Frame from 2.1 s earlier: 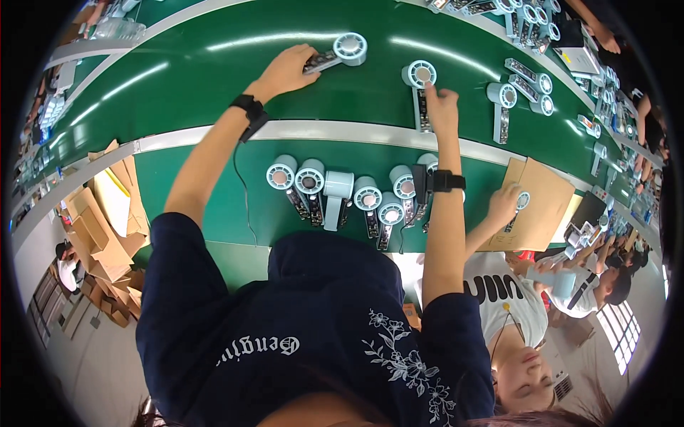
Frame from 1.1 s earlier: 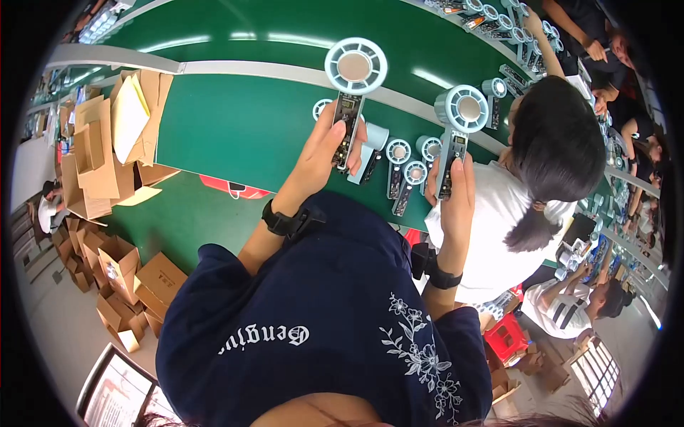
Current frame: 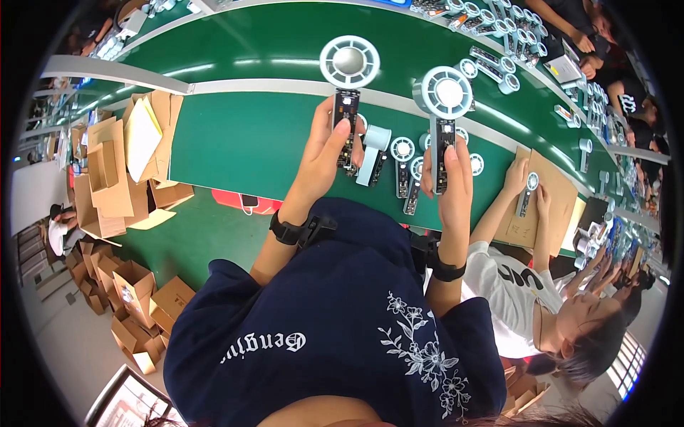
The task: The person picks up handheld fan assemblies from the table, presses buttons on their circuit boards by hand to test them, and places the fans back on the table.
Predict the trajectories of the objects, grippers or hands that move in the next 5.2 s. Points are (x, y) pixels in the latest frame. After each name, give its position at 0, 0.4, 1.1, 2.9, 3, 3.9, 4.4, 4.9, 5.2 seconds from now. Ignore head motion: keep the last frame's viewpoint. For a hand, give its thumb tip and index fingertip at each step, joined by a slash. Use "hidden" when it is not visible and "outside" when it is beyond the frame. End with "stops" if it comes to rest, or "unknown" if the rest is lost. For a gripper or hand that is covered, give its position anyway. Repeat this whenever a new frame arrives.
light blue handheld fan: (347, 91) (336, 84) (346, 92) (353, 100) (352, 100) (353, 106) (326, 95) (246, 77) (284, 110)
light blue handheld fan: (445, 117) (445, 118) (445, 120) (437, 118) (437, 118) (447, 127) (542, 155) (606, 212) (478, 165)
left hand: (343, 121)/(349, 98) (337, 114)/(348, 100) (344, 123)/(356, 104) (349, 132)/(357, 108) (348, 132)/(356, 108) (350, 126)/(359, 118) (322, 117)/(327, 101) (251, 96)/(258, 88) (284, 121)/(288, 122)
right hand: (451, 146)/(435, 136) (451, 149)/(435, 139) (448, 150)/(435, 136) (443, 145)/(428, 137) (443, 145)/(428, 134) (455, 146)/(440, 142) (532, 174)/(527, 161) (593, 230)/(583, 202) (482, 177)/(470, 185)

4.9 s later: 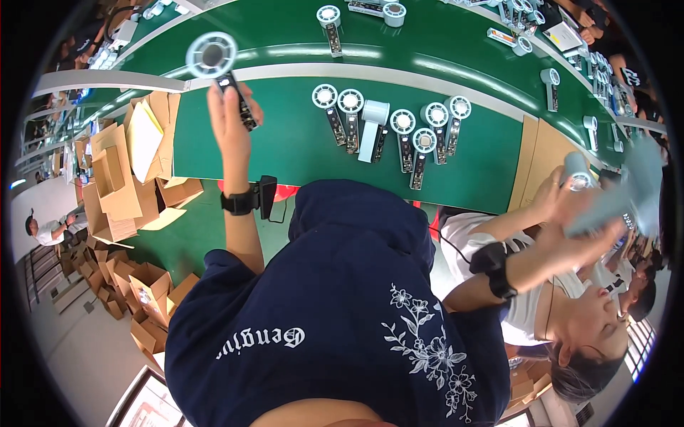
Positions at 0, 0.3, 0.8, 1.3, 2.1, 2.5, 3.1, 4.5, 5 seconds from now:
light blue handheld fan: (221, 73) (274, 96) (299, 106) (309, 121) stops
light blue handheld fan: (625, 197) (486, 138) (473, 134) (463, 143) (463, 143) (463, 143) hidden hidden hidden
light blue handheld fan: (330, 26) (330, 26) (330, 26) (330, 26) (303, 3) (348, 15) (305, 94) (338, 103) (345, 101)
light blue handheld fan: (550, 84) (550, 84) (550, 84) (550, 84) (524, 54) (492, 31) (440, 109) (421, 109) (416, 112)
left hand: (226, 93)/(234, 82) (273, 108)/(279, 108) (304, 111)/(315, 115) (282, 39)/(279, 43) (292, 25)/(297, 32) (335, 40)/(347, 45) (311, 127)/(316, 99) (342, 139)/(353, 110) (350, 138)/(355, 107)
right hand: (613, 220)/(602, 186) (490, 151)/(478, 160) (472, 139)/(460, 144) (507, 93)/(497, 91) (513, 61)/(514, 67) (501, 50)/(480, 49) (448, 142)/(416, 122) (435, 140)/(409, 127) (432, 142)/(403, 128)

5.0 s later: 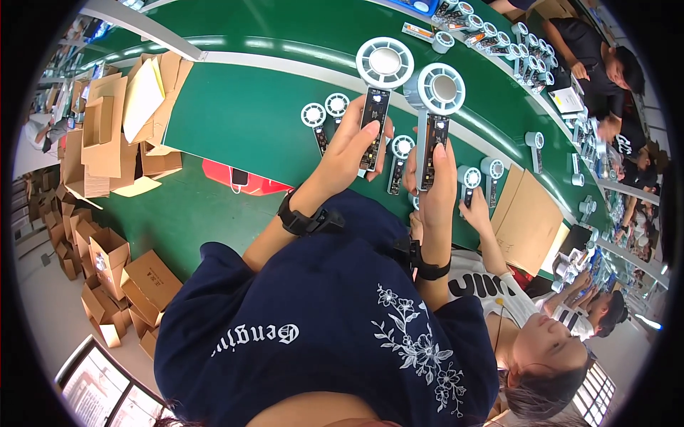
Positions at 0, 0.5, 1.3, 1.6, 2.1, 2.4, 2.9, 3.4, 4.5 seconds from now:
light blue handheld fan: (378, 90) (380, 88) (378, 85) (383, 87) (386, 92) (444, 100) (461, 150) (465, 157) (467, 166)
light blue handheld fan: (437, 113) (435, 111) (433, 109) (436, 111) (444, 114) (492, 148) (482, 172) (481, 165) hidden
light blue handheld fan: (534, 146) (534, 146) (534, 146) (534, 146) (534, 146) (534, 146) (534, 146) (534, 146) (481, 65)
left hand: (374, 122)/(382, 100) (375, 121)/(384, 102) (373, 114)/(385, 99) (379, 116)/(390, 102) (391, 108)/(402, 103) (448, 114)/(452, 114) (466, 157)/(461, 164) (474, 165)/(469, 169) (449, 97)/(451, 102)
right hand: (444, 143)/(417, 130) (444, 142)/(417, 131) (440, 142)/(417, 132) (443, 142)/(420, 134) (456, 135)/(433, 136) (494, 164)/(477, 159) (485, 184)/(473, 184) (487, 173)/(478, 175) (451, 95)/(455, 108)

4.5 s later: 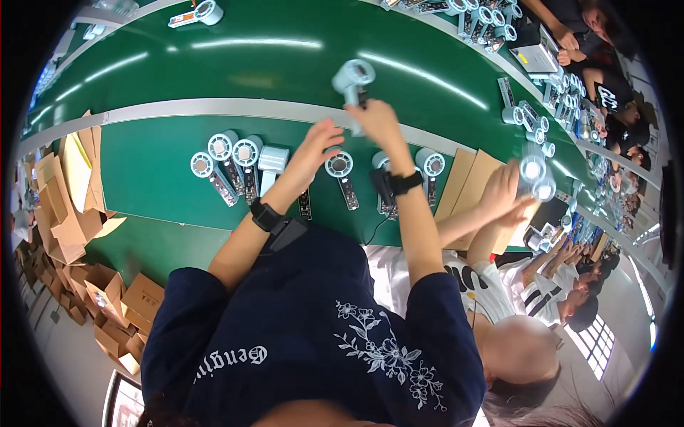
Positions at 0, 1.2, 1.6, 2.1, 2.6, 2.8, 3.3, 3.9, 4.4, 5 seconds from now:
light blue handheld fan: (354, 88) (284, 74) (300, 73) (293, 105) (172, 285) (153, 356) (109, 349) (117, 357) (134, 354) (149, 351)
light blue handheld fan: (511, 108) (511, 108) (480, 88) (483, 110) (386, 80) (326, 131) (289, 145) (292, 143) (306, 143) (303, 143)
left hand: (330, 127)/(341, 125) (289, 102)/(293, 104) (297, 103)/(300, 102) (292, 122)/(304, 122) (205, 223)/(232, 197) (182, 280)/(196, 246) (142, 280)/(146, 247) (166, 272)/(171, 239) (179, 266)/(193, 225) (189, 260)/(204, 223)
right hand: (346, 108)/(359, 119) (474, 70)/(493, 73) (475, 66)/(479, 68) (485, 101)/(488, 103) (363, 156)/(328, 143) (290, 259)/(268, 243) (213, 288)/(203, 265) (218, 285)/(206, 257) (240, 279)/(234, 246) (248, 282)/(245, 245)

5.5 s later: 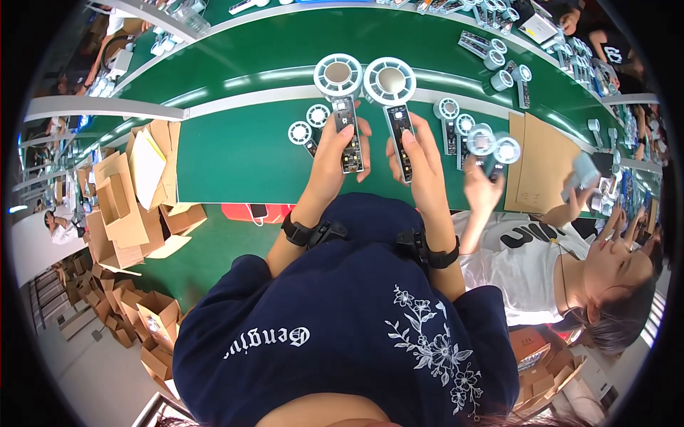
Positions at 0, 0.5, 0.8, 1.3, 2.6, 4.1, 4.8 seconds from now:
light blue handheld fan: (342, 100) (346, 102) (342, 104) (338, 107) (337, 109) (403, 122) (396, 124)
light blue handheld fan: (394, 106) (394, 108) (394, 107) (389, 109) (419, 110) (423, 130) (430, 116)
light blue handheld fan: (503, 78) (503, 78) (503, 78) (503, 78) (503, 78) (503, 78) outside
light blue handheld fan: (523, 82) (523, 82) (523, 82) (523, 82) (523, 82) (523, 82) outside
left hand: (347, 126)/(357, 103) (351, 127)/(361, 106) (343, 126)/(357, 107) (341, 131)/(354, 109) (339, 127)/(352, 111) (408, 130)/(403, 137) (404, 58)/(385, 38)
right hand: (408, 133)/(396, 115) (408, 136)/(398, 116) (406, 133)/(395, 117) (401, 137)/(390, 119) (425, 131)/(416, 117) (436, 123)/(437, 119) (426, 60)/(439, 63)

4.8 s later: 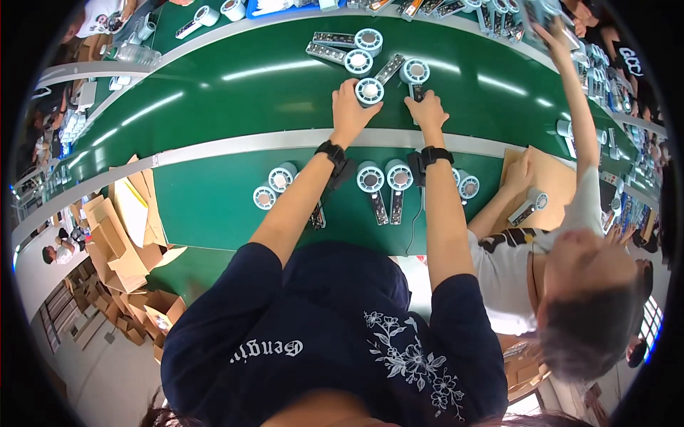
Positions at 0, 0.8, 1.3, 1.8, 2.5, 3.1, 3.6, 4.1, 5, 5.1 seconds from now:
light blue handheld fan: (375, 85) (366, 290) (415, 319) (367, 365) (264, 413) (262, 386) (271, 380) (287, 378) hidden hidden
light blue handheld fan: (416, 82) (438, 392) (496, 355) outside outside outside outside outside outside outside
left hand: (379, 103)/(356, 78) (328, 174)/(346, 176) (335, 198)/(345, 206) (322, 211)/(341, 214) (293, 265)/(318, 251) (304, 267)/(321, 247) stops
right hand: (408, 98)/(425, 98) (384, 198)/(372, 202) (414, 206)/(404, 207) (391, 229)/(379, 233) (374, 270)/(359, 261) (364, 273)/(349, 262) (363, 273)/(350, 265) (363, 273)/(352, 251) stops

